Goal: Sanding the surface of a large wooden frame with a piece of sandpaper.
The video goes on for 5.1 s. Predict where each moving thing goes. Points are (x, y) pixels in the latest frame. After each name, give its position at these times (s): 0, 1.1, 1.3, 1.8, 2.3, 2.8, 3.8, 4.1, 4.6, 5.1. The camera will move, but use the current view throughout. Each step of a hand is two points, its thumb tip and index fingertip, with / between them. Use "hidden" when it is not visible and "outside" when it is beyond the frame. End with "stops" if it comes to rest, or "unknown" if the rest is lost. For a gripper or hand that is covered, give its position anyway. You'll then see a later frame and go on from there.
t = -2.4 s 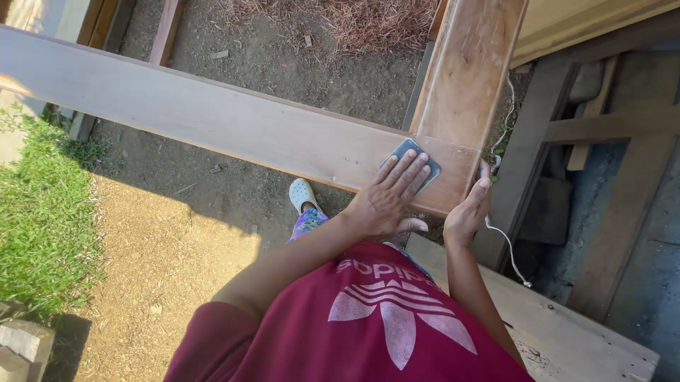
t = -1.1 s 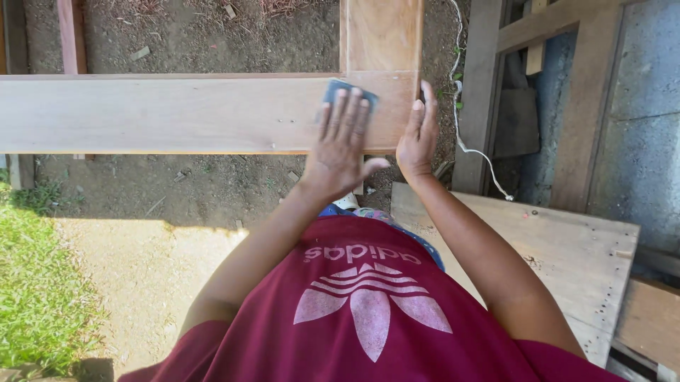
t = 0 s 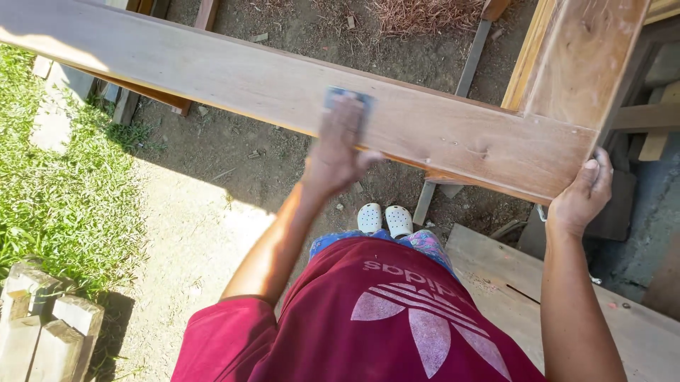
blue-grey piece of sandpaper: (347, 111) (505, 147) (462, 196) (498, 120) (459, 176) (494, 142) outside outside (524, 51) (510, 62)
left hand: (377, 154)/(351, 100) (507, 221)/(518, 154) (465, 264)/(475, 197) (517, 181)/(511, 118) (474, 239)/(476, 171) (509, 204)/(505, 138) (661, 45)/outside (635, 72)/outside (537, 106)/(540, 66) (420, 106)/(414, 92)
right hand: (594, 160)/(591, 147) (532, 205)/(515, 188) (497, 257)/(482, 250) (445, 333)/(444, 332) (463, 312)/(461, 311) (476, 310)/(470, 309) (578, 246)/(573, 240) outside (556, 91)/(533, 43) (524, 117)/(500, 60)

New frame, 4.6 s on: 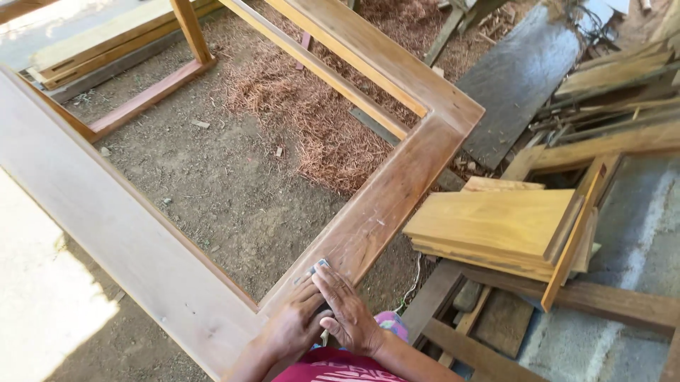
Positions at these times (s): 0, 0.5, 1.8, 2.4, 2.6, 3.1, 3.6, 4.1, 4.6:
blue-grey piece of sandpaper: (316, 277) (315, 276) (413, 140) (342, 198) (371, 173) (491, 69) (499, 40) (466, 67) (478, 79)
left hand: (326, 320)/(331, 287) (235, 303)/(233, 290) (232, 315)/(201, 327) (226, 312)/(194, 320) (219, 315)/(189, 324) (212, 288)/(180, 307) (223, 254)/(191, 273) (223, 264)/(191, 281) (212, 280)/(210, 295)
right hand: (324, 320)/(319, 273) (321, 324)/(306, 274) (403, 170)/(402, 134) (347, 245)/(333, 194) (375, 218)/(360, 175) (465, 101)/(475, 66) (479, 70)/(484, 34) (455, 97)/(453, 60) (474, 114)/(466, 73)

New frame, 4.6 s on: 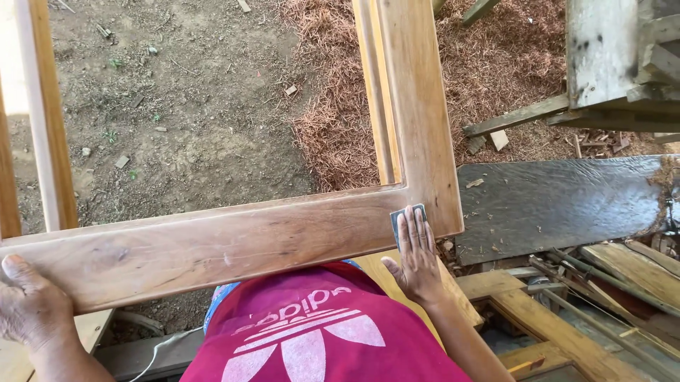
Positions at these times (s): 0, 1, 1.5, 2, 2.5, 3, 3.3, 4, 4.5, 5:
blue-grey piece of sandpaper: (409, 225) (435, 105) (435, 167) (429, 110) (444, 117) (309, 208) (347, 227) (233, 241) (295, 233) (16, 286)
left hand: (16, 263)/(11, 272) (52, 241)/(14, 236) (55, 253)/(12, 244) (54, 257)/(8, 253) (65, 249)/(25, 243) (60, 251)/outside (47, 262)/outside outside outside outside
right hand: (384, 255)/(406, 210) (409, 118)/(431, 88) (412, 214)/(428, 177) (397, 128)/(422, 101) (421, 130)/(440, 103) (285, 253)/(302, 208) (323, 258)/(341, 220) (230, 284)/(233, 238) (273, 265)/(293, 221) (47, 334)/(19, 287)

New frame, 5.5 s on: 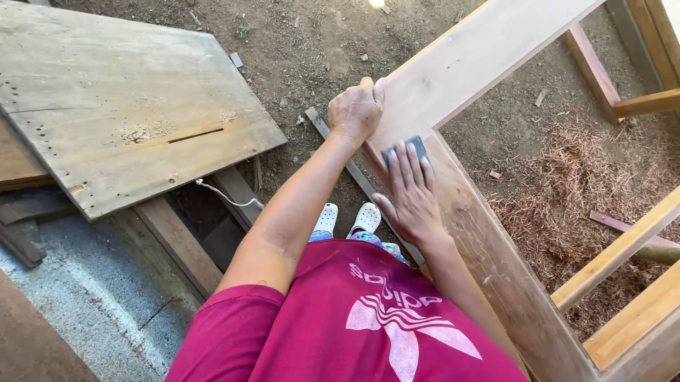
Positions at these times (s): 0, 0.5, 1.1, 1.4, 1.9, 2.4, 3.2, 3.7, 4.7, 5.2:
blue-grey piece of sandpaper: (406, 157) (534, 295) (487, 204) (490, 236) (449, 146) (450, 135) (494, 229) (465, 207) (563, 346) (523, 312)
left hand: (381, 80)/(369, 95) (380, 79)/(368, 97) (387, 82)/(372, 97) (385, 81)/(372, 97) (398, 88)/(385, 96) (403, 80)/(391, 90) (393, 86)/(384, 93) (390, 84)/(375, 97) stops
right hand: (374, 196)/(396, 153) (496, 297)/(532, 284) (449, 218)/(489, 194) (451, 243)/(484, 215) (417, 163)/(436, 136) (422, 142)/(456, 120) (470, 232)/(501, 207) (434, 205)/(459, 184) (561, 339)/(590, 344) (506, 311)/(540, 304)

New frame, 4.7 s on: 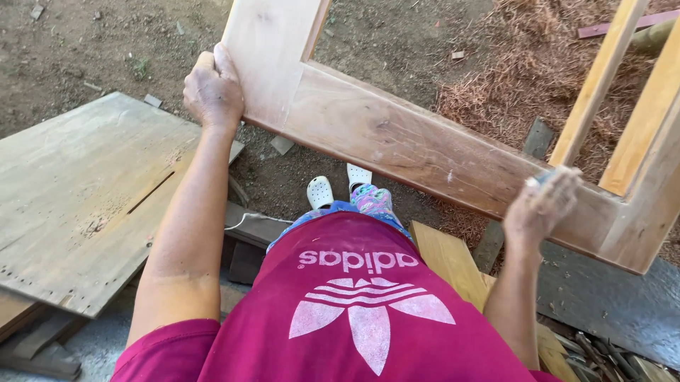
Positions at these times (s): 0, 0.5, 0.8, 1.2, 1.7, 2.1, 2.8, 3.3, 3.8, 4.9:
blue-grey piece of sandpaper: (548, 183) (489, 177) (573, 204) (393, 147) (416, 157) (328, 121) (270, 103) outside (262, 118) (330, 142)
left hand: (218, 47)/(221, 73) (215, 48)/(220, 74) (216, 48)/(221, 76) (213, 48)/(223, 73) (214, 53)/(224, 76) (217, 53)/(226, 71) (210, 55)/(216, 77) (194, 53)/(207, 74) (178, 93)/(195, 96) (273, 262)/(271, 265)
right hand: (541, 178)/(573, 165) (474, 186)/(499, 159) (556, 201)/(591, 190) (380, 162)/(394, 126) (400, 176)/(411, 137) (325, 142)/(320, 100) (272, 137)/(253, 87) outside (271, 150)/(232, 109) (330, 166)/(315, 120)

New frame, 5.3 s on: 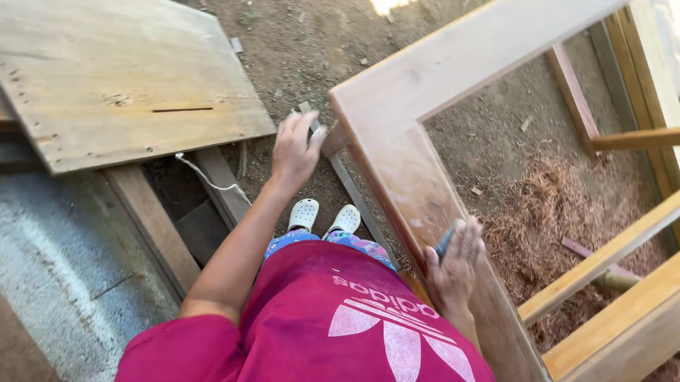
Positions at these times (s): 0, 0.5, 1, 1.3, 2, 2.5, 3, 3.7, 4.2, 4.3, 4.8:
blue-grey piece of sandpaper: (450, 241) (432, 186) (419, 137) (411, 135) (406, 126) (452, 198) (413, 132) (467, 231) (424, 138) (424, 136) (459, 211)
left hand: (324, 133)/(315, 120) (388, 99)/(373, 62) (391, 101)/(383, 66) (392, 101)/(384, 66) (392, 103)/(385, 67) (391, 102)/(382, 63) (387, 91)/(378, 55) (391, 93)/(381, 51) (394, 97)/(384, 52) (393, 97)/(384, 53) (390, 81)/(380, 52)
right hand: (429, 247)/(465, 220) (427, 200)/(439, 168) (420, 139)/(415, 137) (412, 134)/(413, 148) (403, 122)/(405, 141) (444, 193)/(443, 189) (398, 129)/(414, 147) (450, 220)/(462, 226) (409, 138)/(430, 132) (408, 135)/(427, 130) (446, 209)/(460, 205)

